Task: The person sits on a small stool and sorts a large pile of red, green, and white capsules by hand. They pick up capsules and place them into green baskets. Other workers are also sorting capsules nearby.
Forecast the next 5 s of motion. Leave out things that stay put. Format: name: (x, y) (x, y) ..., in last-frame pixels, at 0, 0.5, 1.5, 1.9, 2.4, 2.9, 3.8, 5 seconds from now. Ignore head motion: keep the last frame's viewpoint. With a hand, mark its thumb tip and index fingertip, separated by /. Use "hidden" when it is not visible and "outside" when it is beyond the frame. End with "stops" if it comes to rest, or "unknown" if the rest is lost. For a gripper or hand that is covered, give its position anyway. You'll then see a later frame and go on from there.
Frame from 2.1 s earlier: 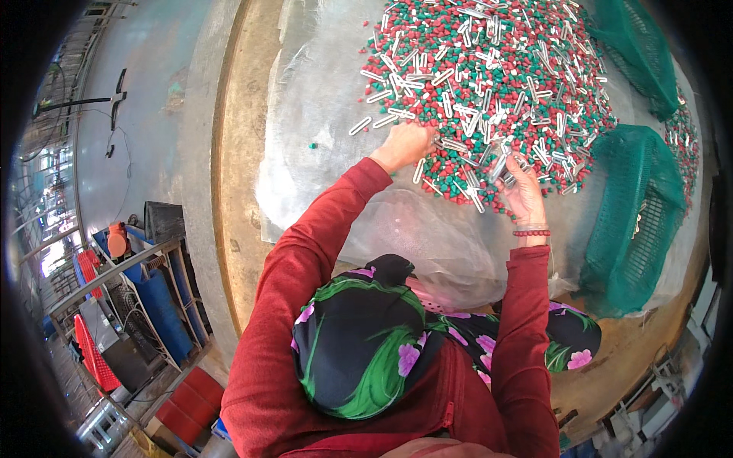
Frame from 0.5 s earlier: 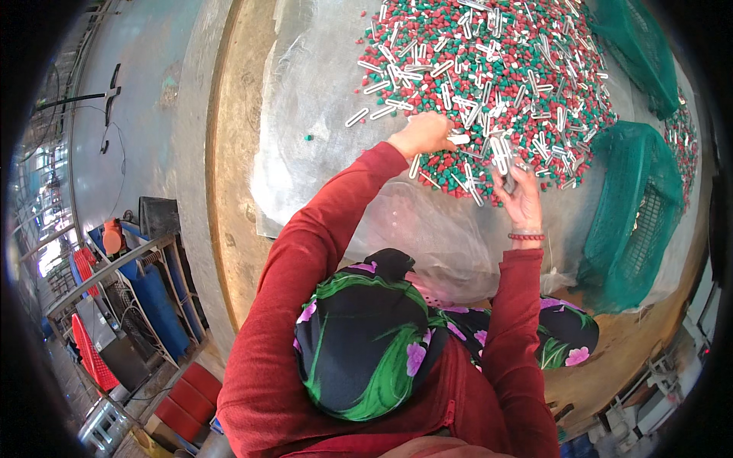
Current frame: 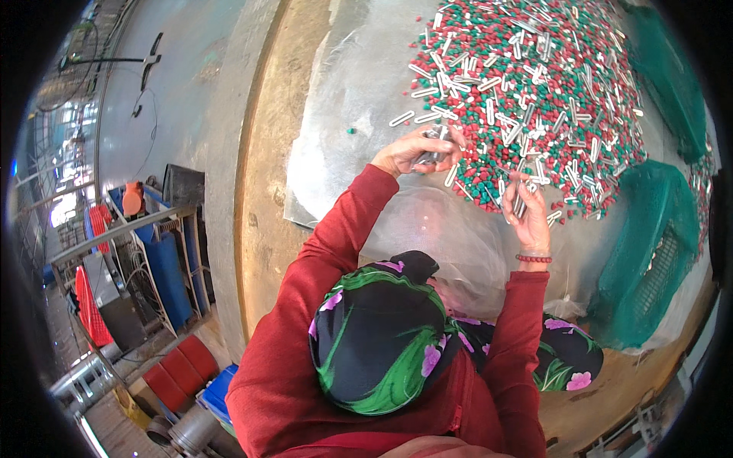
bunch of silver metal clips: (521, 202) (532, 210) (554, 226) (525, 174) (516, 193) (503, 190) (649, 262) hidden
bunch of silver metal clips: (434, 147) (439, 148) (447, 150) (445, 150) (443, 149) (500, 186) (649, 262) hidden
left hand: (450, 146)/(462, 146) (459, 177)/(454, 166) (457, 163)/(449, 160) (453, 171)/(445, 162) (449, 149)/(467, 144) (515, 215)/(527, 181) (458, 128)/(463, 112) (519, 198)/(527, 181)
right hand: (521, 184)/(513, 173) (504, 207)/(518, 199) (562, 217)/(552, 216) (513, 174)/(515, 167) (523, 180)/(517, 173) (536, 190)/(517, 165) (664, 267)/(670, 267) (532, 196)/(536, 179)

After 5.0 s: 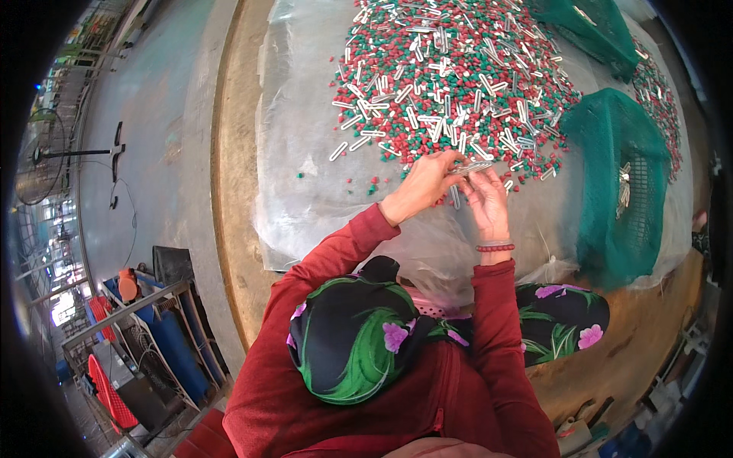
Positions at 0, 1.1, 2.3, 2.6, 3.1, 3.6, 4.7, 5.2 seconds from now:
bunch of silver metal clips: (473, 168) (463, 201) (502, 178) (502, 182) (503, 189) (486, 171) (498, 166) (490, 130)
bunch of silver metal clips: hidden (441, 184) (400, 161) (391, 156) (408, 164) (427, 172) hidden (402, 138)
left hand: (461, 178)/(463, 160) (446, 196)/(445, 191) (440, 186)/(439, 181) (399, 145)/(404, 155) (415, 204)/(408, 195) (443, 184)/(453, 180) (381, 137)/(373, 131) (414, 127)/(418, 134)
right hand: (476, 172)/(476, 156) (474, 198)/(476, 194) (498, 162)/(494, 163) (479, 161)/(490, 152) (505, 178)/(498, 179) (479, 172)/(485, 170) (499, 153)/(494, 158) (495, 124)/(483, 127)

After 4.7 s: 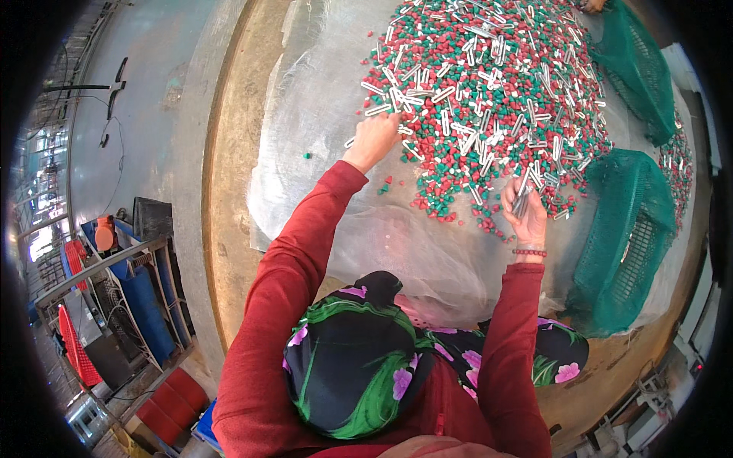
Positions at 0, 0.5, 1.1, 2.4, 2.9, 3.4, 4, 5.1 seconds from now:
bunch of silver metal clips: (521, 199) (526, 164) (492, 194) (482, 218) (480, 235) (540, 253) (506, 210) (546, 238)
bunch of silver metal clips: hidden (433, 147) (467, 155) (454, 201) (452, 208) (448, 184) (471, 168) (543, 218)
left hand: (404, 132)/(397, 124) (450, 138)/(451, 145) (478, 148)/(476, 152) (467, 229)/(470, 218) (466, 235)/(458, 227) (478, 191)/(473, 199) (479, 179)/(481, 167) (567, 242)/(575, 229)
right hand: (526, 187)/(518, 190) (533, 160)/(520, 158) (501, 171)/(491, 164) (472, 223)/(469, 224) (475, 245)/(474, 242) (544, 253)/(533, 249) (511, 213)/(514, 204) (582, 252)/(578, 227)

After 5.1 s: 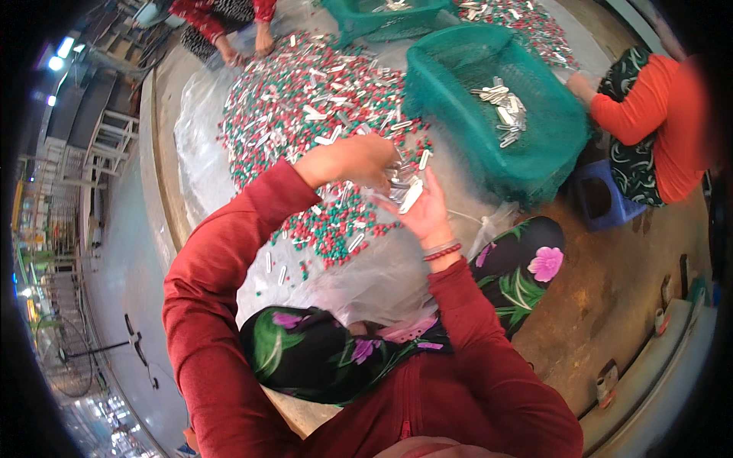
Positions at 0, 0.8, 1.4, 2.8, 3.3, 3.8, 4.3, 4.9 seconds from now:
bunch of silver metal clips: (408, 192) (511, 117) hidden hidden hidden hidden hidden hidden
bunch of silver metal clips: (399, 183) (511, 117) hidden hidden hidden hidden hidden hidden
bunch of silver metal clips: hidden hidden hidden (362, 203) (391, 213) (369, 217) (411, 203) (393, 188)
bunch of silver metal clips: hidden hidden hidden (276, 261) (305, 217) (319, 213) (349, 188) (289, 223)
left hand: (381, 187)/(382, 171) (330, 210)/(327, 207) (359, 240)/(355, 231) (283, 263)/(275, 268) (316, 222)/(320, 213) (326, 218)/(326, 221) (366, 198)/(360, 194) (297, 221)/(301, 227)
right hand: (427, 168)/(399, 162) (548, 104)/(527, 109) (389, 167)/(389, 136) (365, 204)/(361, 197) (390, 206)/(389, 202) (373, 222)/(366, 214) (401, 198)/(406, 204) (383, 176)/(389, 181)

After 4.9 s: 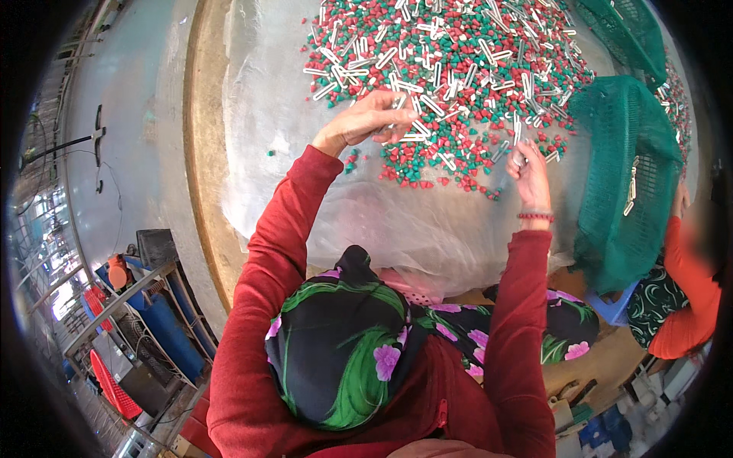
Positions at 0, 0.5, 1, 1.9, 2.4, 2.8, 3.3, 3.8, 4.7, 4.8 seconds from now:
bunch of silver metal clips: (519, 160) (444, 161) (446, 166) (427, 148) (433, 163) (425, 158) (471, 173) (469, 177) (655, 245) (655, 245)
bunch of silver metal clips: (397, 106) (418, 130) (421, 128) (402, 135) (392, 139) (394, 135) (398, 128) (460, 171) (655, 245) (655, 245)
left hand: (414, 115)/(408, 122) (417, 135)/(406, 127) (428, 131)/(429, 119) (407, 114)/(407, 121) (389, 147)/(411, 142) (397, 153)/(395, 149) (410, 141)/(408, 126) (431, 163)/(429, 147) (428, 153)/(427, 142) (474, 148)/(477, 133)
right hand: (521, 141)/(519, 150) (445, 163)/(456, 156) (444, 171)/(455, 164) (440, 153)/(432, 140) (439, 163)/(443, 156) (438, 160)/(439, 157) (466, 152)/(465, 148) (478, 147)/(448, 134) (638, 288)/(653, 262) (620, 368)/(639, 338)

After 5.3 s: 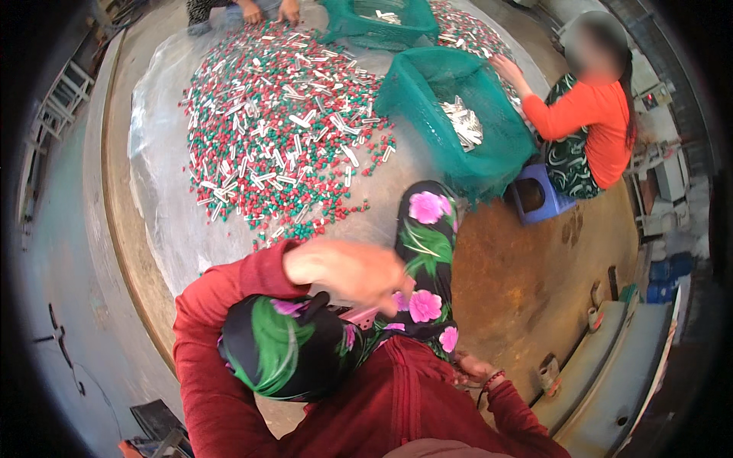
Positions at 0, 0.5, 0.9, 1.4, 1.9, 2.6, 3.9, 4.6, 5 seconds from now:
left hand: (391, 310)/(402, 296) (390, 352)/(392, 341) (393, 345)/(387, 337) (390, 342)/(389, 336) (381, 335)/(382, 326) (377, 337)/(380, 326) (364, 335)/(370, 329) (371, 329)/(372, 324) (372, 327)/(372, 317)
right hand: (452, 356)/(447, 362) (440, 358)/(449, 365) (458, 354)/(451, 359) (457, 369)/(460, 361) (446, 356)/(449, 350) (458, 371)/(458, 363) (437, 362)/(438, 357) (450, 383)/(449, 369) (467, 388)/(464, 389)

